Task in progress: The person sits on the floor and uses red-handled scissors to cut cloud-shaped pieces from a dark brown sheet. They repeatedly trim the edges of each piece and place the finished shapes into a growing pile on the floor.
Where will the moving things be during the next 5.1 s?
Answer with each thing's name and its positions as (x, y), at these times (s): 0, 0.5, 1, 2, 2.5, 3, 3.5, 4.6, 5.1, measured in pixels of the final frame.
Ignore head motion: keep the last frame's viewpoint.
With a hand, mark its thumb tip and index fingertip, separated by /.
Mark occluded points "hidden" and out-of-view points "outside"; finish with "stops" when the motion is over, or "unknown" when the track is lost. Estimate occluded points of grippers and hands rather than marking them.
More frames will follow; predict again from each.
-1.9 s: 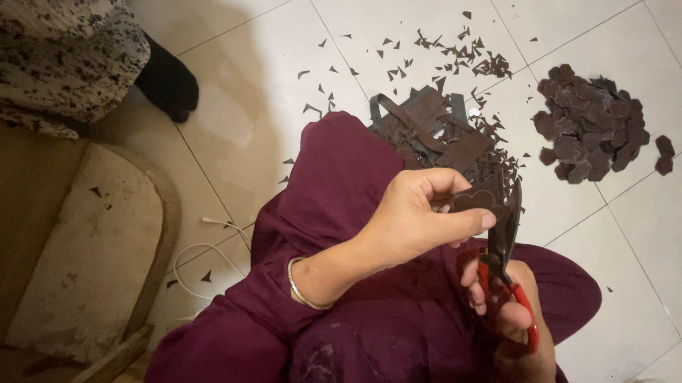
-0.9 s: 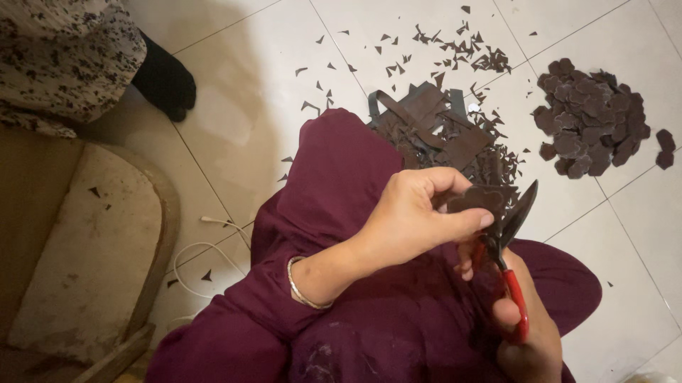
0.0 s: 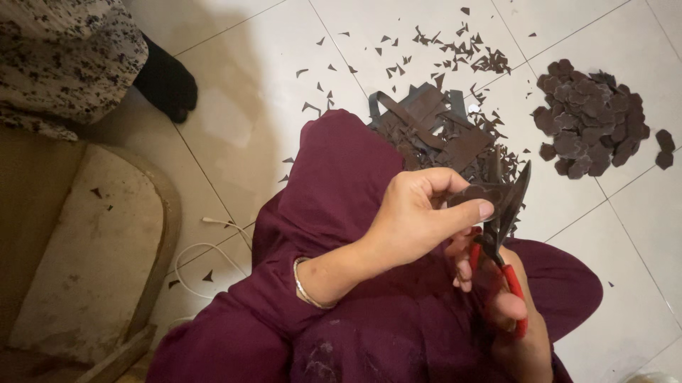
left hand: (486, 205)/(476, 209) (489, 207)/(480, 210) (486, 208)/(479, 208) (485, 205)/(480, 201) (484, 207)/(477, 202) (492, 200)/(484, 195) (486, 202)/(478, 197) (486, 203)/(475, 201) (480, 200)/(469, 200)
right hand: (533, 311)/(451, 253) (530, 310)/(460, 247) (533, 309)/(456, 254) (517, 304)/(461, 266) (527, 308)/(463, 266) (513, 303)/(459, 271) (521, 303)/(462, 263) (535, 311)/(471, 275) (526, 296)/(471, 273)

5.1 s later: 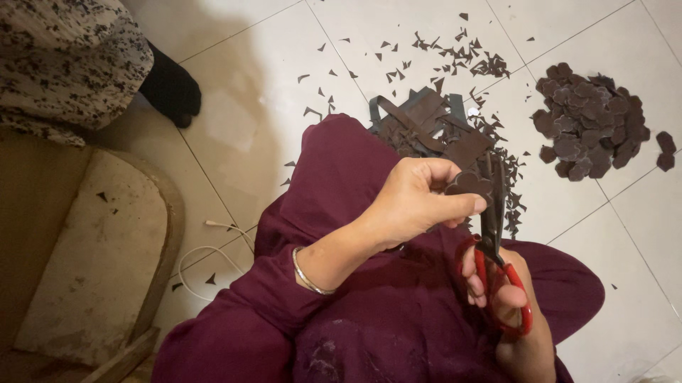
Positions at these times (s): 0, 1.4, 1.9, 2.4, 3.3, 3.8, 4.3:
red-handled scissors: (490, 246) (516, 204) (490, 201) (477, 212) (581, 177) (490, 191) (499, 170)
brown cloud-shaped piece: (470, 187) (469, 210) (459, 199) (463, 194) (507, 155) (534, 131) (534, 131)
left hand: (480, 202)/(469, 201) (449, 195)/(452, 208) (442, 203)/(447, 195) (403, 216)/(408, 193) (405, 220)/(403, 189) (406, 183)/(400, 165) (404, 187)/(398, 178)
right hand: (526, 295)/(472, 274) (479, 214)/(478, 207) (458, 211)/(452, 207) (454, 198)/(457, 200) (575, 141)/(561, 141) (463, 182)/(466, 185) (487, 160)/(488, 184)

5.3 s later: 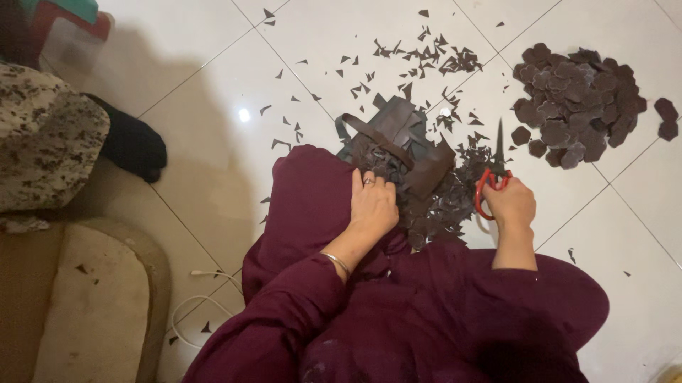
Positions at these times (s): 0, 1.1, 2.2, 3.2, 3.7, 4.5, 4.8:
red-handled scissors: (498, 170) (461, 195) (488, 207) (602, 253) (551, 230) (469, 246) (447, 260)
brown strip with traced cloud outlines: (382, 170) (375, 195) (387, 191) (442, 223) (395, 248) (358, 220) (365, 230)
left hand: (392, 203)/(387, 190) (347, 221)/(359, 225) (408, 217)/(408, 201) (366, 202)/(390, 185) (414, 308)/(416, 195) (396, 212)/(387, 171) (412, 222)/(398, 178)
right hand: (471, 180)/(490, 193) (436, 193)/(443, 200) (449, 230)/(463, 230) (550, 251)/(580, 229) (485, 236)/(508, 236) (473, 285)/(439, 249) (449, 301)/(427, 262)

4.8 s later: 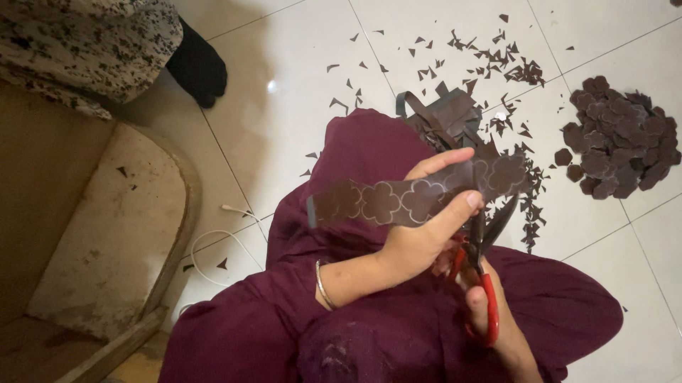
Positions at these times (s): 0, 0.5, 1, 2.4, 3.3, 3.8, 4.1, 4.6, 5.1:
red-handled scissors: (475, 252) (486, 252) (487, 253) (487, 258) (487, 258) (462, 238) (414, 222) (409, 221) (410, 216)
brown strip with traced cloud outlines: (420, 198) (431, 213) (432, 214) (432, 216) (431, 218) (402, 205) (358, 198) (351, 198) (347, 201)
left hand: (472, 199)/(467, 155) (485, 217)/(484, 178) (484, 218)/(480, 179) (481, 224)/(480, 177) (481, 224)/(483, 177) (448, 207)/(442, 172) (397, 189)/(385, 165) stops
right hand: (474, 288)/(449, 252) (495, 291)/(443, 238) (504, 297)/(443, 263) (512, 315)/(453, 278) (510, 315)/(455, 285) (484, 270)/(440, 265) (432, 223)/(409, 254) (427, 215)/(410, 251) (433, 215)/(407, 251)

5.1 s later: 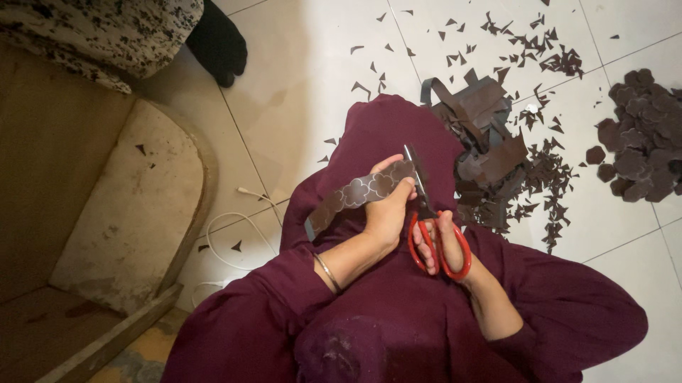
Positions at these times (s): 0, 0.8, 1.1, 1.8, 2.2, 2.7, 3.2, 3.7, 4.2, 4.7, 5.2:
red-handled scissors: (426, 209) (548, 204) (612, 238) (505, 252) (511, 253) (511, 254) (511, 257) (510, 256) (508, 253) (500, 247) (453, 227)
brown strip with traced cloud outlines: (362, 189) (429, 199) (457, 201) (456, 192) (459, 203) (458, 207) (455, 212) (453, 211) (448, 205) (437, 193) (376, 166)
left hand: (411, 179)/(401, 157) (491, 220)/(507, 189) (500, 216)/(523, 199) (506, 202)/(517, 169) (510, 218)/(515, 180) (519, 224)/(519, 187) (517, 225)/(514, 191) (515, 224)/(511, 184) (508, 218)/(503, 179) (492, 207)/(486, 167) (428, 187)/(405, 138)
right hand: (451, 209)/(421, 243) (509, 220)/(503, 224) (559, 243)/(547, 250) (515, 314)/(462, 251) (523, 309)/(466, 231) (535, 318)/(462, 253) (536, 318)/(465, 256) (541, 321)/(475, 279) (542, 318)/(472, 262) (531, 300)/(473, 271) (469, 238)/(445, 265)

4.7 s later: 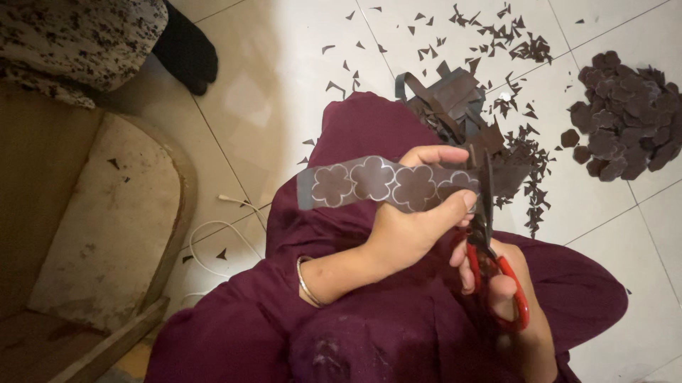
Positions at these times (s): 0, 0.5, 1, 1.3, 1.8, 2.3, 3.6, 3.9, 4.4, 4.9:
red-handled scissors: (482, 235) (435, 219) (417, 223) (414, 220) (413, 215) (413, 215) (467, 186) (556, 200) (515, 227) (494, 244)
brown strip with traced cloud outlines: (415, 186) (357, 165) (337, 171) (335, 167) (334, 168) (337, 165) (372, 174) (427, 176) (449, 170) (465, 192)
small brown cut-off segment: hidden hidden (399, 172) (398, 172) (400, 172) (400, 171) hidden hidden hidden (385, 178)
left hand: (468, 197)/(459, 157) (408, 181)/(383, 134) (383, 192)/(348, 146) (383, 190)/(348, 144) (383, 192)/(347, 144) (391, 191)/(359, 136) (429, 198)/(424, 175) (459, 193)/(484, 171) (484, 178)/(501, 148) (500, 203)/(513, 167)
right hand: (513, 285)/(458, 261) (451, 229)/(431, 258) (439, 217)/(422, 255) (458, 221)/(417, 256) (454, 217)/(415, 252) (445, 219)/(403, 244) (437, 208)/(431, 207) (514, 217)/(495, 204) (524, 273)/(492, 226) (498, 297)/(461, 216)

